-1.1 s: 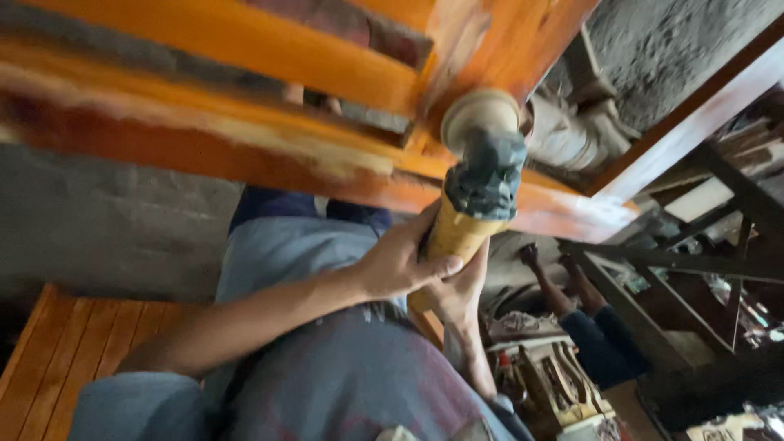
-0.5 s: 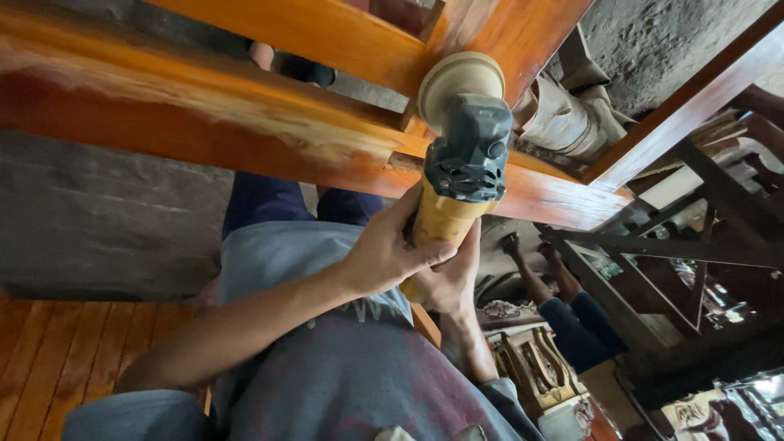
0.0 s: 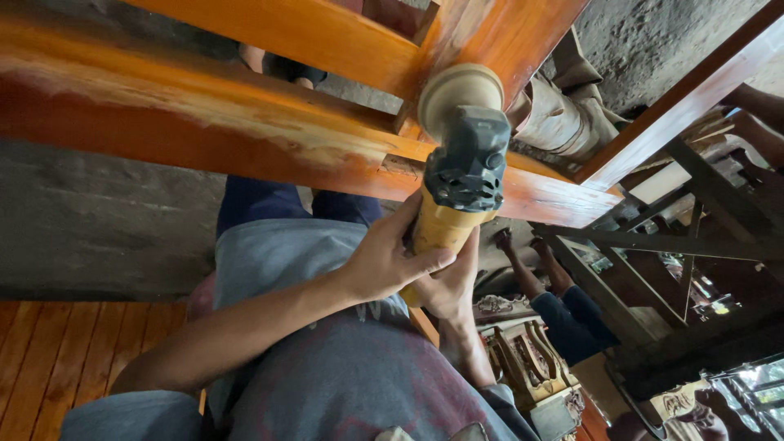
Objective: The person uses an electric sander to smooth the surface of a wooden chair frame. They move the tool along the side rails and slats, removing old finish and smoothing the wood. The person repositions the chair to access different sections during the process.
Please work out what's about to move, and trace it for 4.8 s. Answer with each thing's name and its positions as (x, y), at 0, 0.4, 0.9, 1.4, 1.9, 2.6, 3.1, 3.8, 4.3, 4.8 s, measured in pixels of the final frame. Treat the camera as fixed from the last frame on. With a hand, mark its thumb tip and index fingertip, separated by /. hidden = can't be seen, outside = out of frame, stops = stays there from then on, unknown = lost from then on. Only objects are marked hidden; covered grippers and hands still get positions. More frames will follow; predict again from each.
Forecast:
yellow and black electric sander: (461, 189) (455, 184) (461, 187) (462, 182) (455, 184) (461, 185) (463, 185) (465, 180) (466, 166) (469, 171)
left hand: (453, 256)/(443, 182) (449, 255)/(442, 185) (454, 256)/(444, 181) (454, 253)/(451, 185) (450, 254)/(444, 186) (455, 254)/(441, 178) (456, 255)/(446, 183) (458, 247)/(443, 174) (464, 238)/(449, 168) (464, 241)/(449, 168)
right hand: (402, 255)/(444, 205) (401, 257)/(443, 206) (403, 257)/(447, 207) (406, 254)/(448, 208) (404, 256)/(443, 210) (405, 256)/(446, 207) (405, 257)/(447, 208) (409, 252)/(449, 202) (413, 242)/(453, 188) (410, 247)/(453, 192)

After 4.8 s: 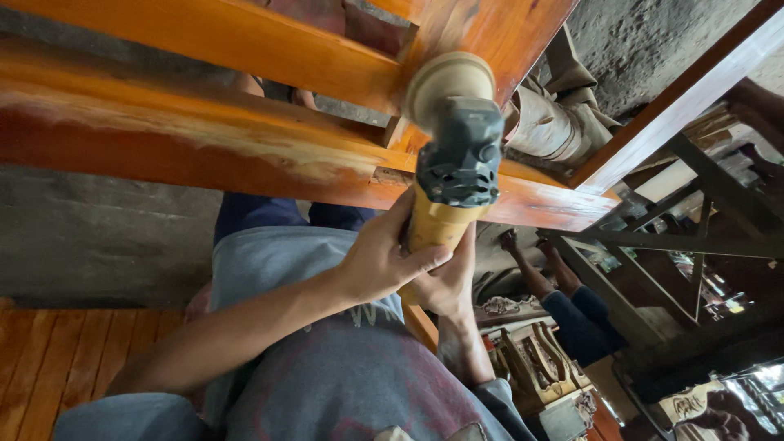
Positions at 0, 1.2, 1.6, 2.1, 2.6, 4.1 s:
yellow and black electric sander: (454, 184) (427, 181) (439, 185) stops
left hand: (449, 254)/(435, 181) (437, 251)/(427, 202) (439, 258)/(431, 204) (433, 259)/(424, 198) (437, 257)/(426, 199) (440, 257)/(423, 188)
right hand: (398, 259)/(440, 203) (391, 255)/(422, 212) stops

